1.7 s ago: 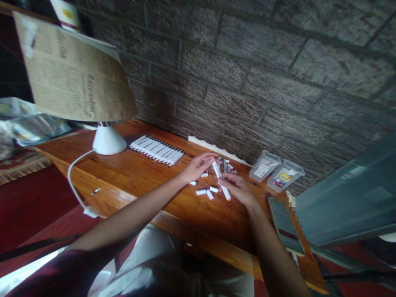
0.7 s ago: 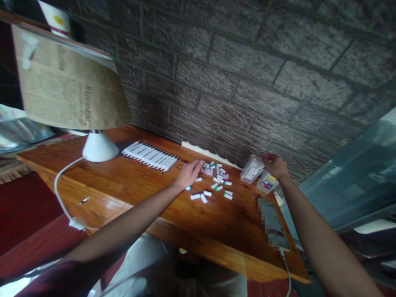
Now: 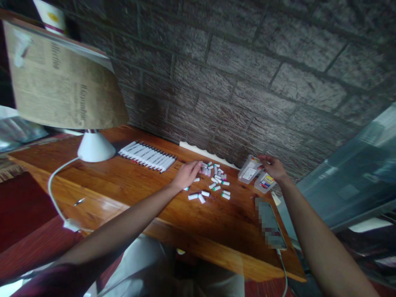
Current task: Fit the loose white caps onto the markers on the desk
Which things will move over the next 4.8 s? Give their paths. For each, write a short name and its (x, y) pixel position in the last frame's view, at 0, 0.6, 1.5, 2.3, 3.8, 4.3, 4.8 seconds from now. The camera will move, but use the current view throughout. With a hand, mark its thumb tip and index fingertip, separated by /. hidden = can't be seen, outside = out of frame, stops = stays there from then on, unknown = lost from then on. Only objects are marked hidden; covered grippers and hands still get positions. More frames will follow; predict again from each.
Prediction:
white marker with teal tips: hidden hidden (170, 163) (183, 165) (228, 175) (228, 173) (225, 174)
white cap with teal end: (192, 197) (192, 197) (192, 197) (192, 197) (195, 182) (200, 175) (201, 177)
left hand: (201, 164)/(202, 172) (207, 196)/(208, 176) (173, 166)/(171, 166) (183, 167)/(182, 167) (192, 184)/(195, 179) (195, 178)/(197, 169) (197, 180)/(198, 174)
right hand: (260, 159)/(257, 158) (233, 167)/(229, 167) (229, 171)/(225, 171) (228, 171)/(224, 171) (238, 164)/(228, 165) (234, 167)/(230, 169) (228, 169)/(223, 170)

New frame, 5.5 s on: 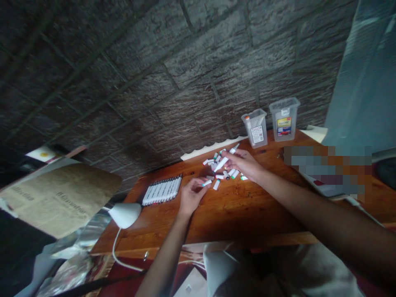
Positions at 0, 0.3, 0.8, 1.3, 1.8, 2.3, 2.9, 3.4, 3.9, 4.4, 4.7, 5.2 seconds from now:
white marker with teal tips: (224, 160) (223, 161) (221, 161) (217, 167) (194, 167) (194, 164) (218, 169) (219, 167) (218, 169) (218, 165) (215, 160) (219, 163)
white cap with teal end: (207, 183) (204, 180) (207, 177) (209, 177) hidden hidden (224, 205) (218, 198) (212, 190) (209, 173) (208, 164) (211, 166)
left hand: (210, 185)/(205, 183) (206, 183)/(206, 177) (203, 181)/(203, 176) (208, 185)/(208, 177) (206, 181)/(203, 178) (200, 178)/(196, 171) (205, 181)/(207, 177) (240, 232)/(245, 209) (213, 194)/(215, 188) (218, 169)/(218, 168) (214, 166)/(215, 164) (215, 166)/(214, 162)
right hand: (221, 150)/(222, 156) (220, 151)/(222, 156) (218, 155)/(219, 158) (211, 171)/(207, 169) (219, 186)/(215, 185) (212, 191)/(212, 192) (219, 187)/(217, 187) (219, 183)/(218, 182) (224, 156)/(222, 156) (230, 148)/(229, 149) (232, 141)/(232, 144) (233, 140)/(232, 140)

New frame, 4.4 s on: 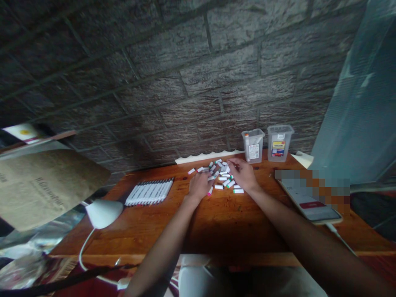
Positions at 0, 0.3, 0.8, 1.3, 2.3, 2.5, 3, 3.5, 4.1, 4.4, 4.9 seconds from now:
white marker with teal tips: (213, 177) (212, 171) (215, 174) (210, 188) (191, 197) (195, 194) (209, 181) (210, 173) (212, 176) (216, 174) (250, 160)
white cap with teal end: (204, 183) (204, 174) (207, 176) (207, 175) (188, 198) (192, 195) (209, 184) (196, 166) hidden hidden hidden
white cap with teal end: (230, 165) (229, 162) (230, 162) (221, 185) (214, 186) (213, 186) (221, 186) (223, 179) (225, 182) (225, 181) (247, 174)
left hand: (212, 180)/(212, 179) (210, 177)/(210, 175) (211, 177)/(211, 173) (211, 178)/(211, 173) (189, 202)/(190, 203) (193, 198)/(195, 199) (209, 185)/(211, 182) (193, 162)/(194, 164) (199, 165)/(199, 168) (207, 171)/(211, 166) (205, 171)/(216, 172)
right hand: (228, 163)/(227, 163) (231, 157)/(230, 158) (232, 155)/(231, 155) (218, 181)/(218, 184) (213, 187)/(209, 186) (211, 188)/(208, 186) (211, 186)/(208, 186) (213, 180)/(211, 180) (215, 181)/(214, 182) (216, 180)/(214, 179) (253, 140)/(251, 159)

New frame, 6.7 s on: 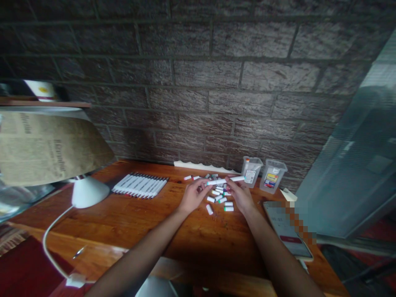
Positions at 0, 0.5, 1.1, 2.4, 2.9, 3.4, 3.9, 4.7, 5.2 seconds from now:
white cap with teal end: (211, 183) (210, 182) (212, 184) (215, 190) (214, 190) (214, 191) (214, 191) stops
white cap with teal end: (239, 178) (238, 177) (239, 180) (237, 173) (237, 173) (237, 173) (237, 173) (234, 172) (233, 171)
left hand: (211, 186)/(210, 182) (209, 185)/(209, 182) (208, 187)/(206, 187) (216, 194)/(212, 193) (217, 195)/(213, 192) (217, 195)/(214, 192) (217, 195)/(214, 192) (215, 198)/(216, 194) (215, 198)/(216, 193)
right hand: (227, 179)/(228, 177) (227, 178)/(228, 183) (219, 185)/(217, 188) (218, 183)/(218, 189) (218, 183)/(218, 189) (218, 183)/(217, 190) (218, 184)/(217, 190) (216, 187)/(216, 192) (214, 188)/(214, 192)

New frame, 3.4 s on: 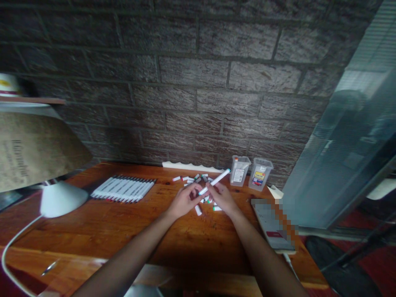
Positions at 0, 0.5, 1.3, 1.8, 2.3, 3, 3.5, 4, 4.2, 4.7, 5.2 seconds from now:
white cap with teal end: (226, 172) (225, 173) (223, 172) (222, 171) (222, 171) (221, 170) (220, 171) stops
right hand: (206, 183)/(207, 190) (206, 184)/(206, 190) (204, 188)/(205, 193) (203, 189)/(203, 193) (204, 189)/(203, 192) (203, 190)/(202, 192) stops

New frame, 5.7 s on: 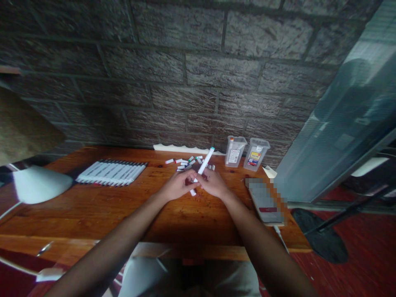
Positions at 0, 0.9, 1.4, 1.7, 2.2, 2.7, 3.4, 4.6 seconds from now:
white marker with teal tips: (204, 165) (204, 165) (204, 165) (204, 165) (204, 165) (203, 166) (200, 167) (198, 171)
white cap with teal end: (211, 151) (211, 151) (210, 151) (210, 151) (210, 152) (208, 152) (203, 153) (199, 156)
right hand: (195, 175)/(196, 177) (195, 175)/(195, 177) (195, 175)/(196, 178) (195, 175)/(196, 178) (195, 175)/(197, 179) (195, 176)/(196, 178) (194, 179)/(195, 179) (194, 183)/(192, 181)

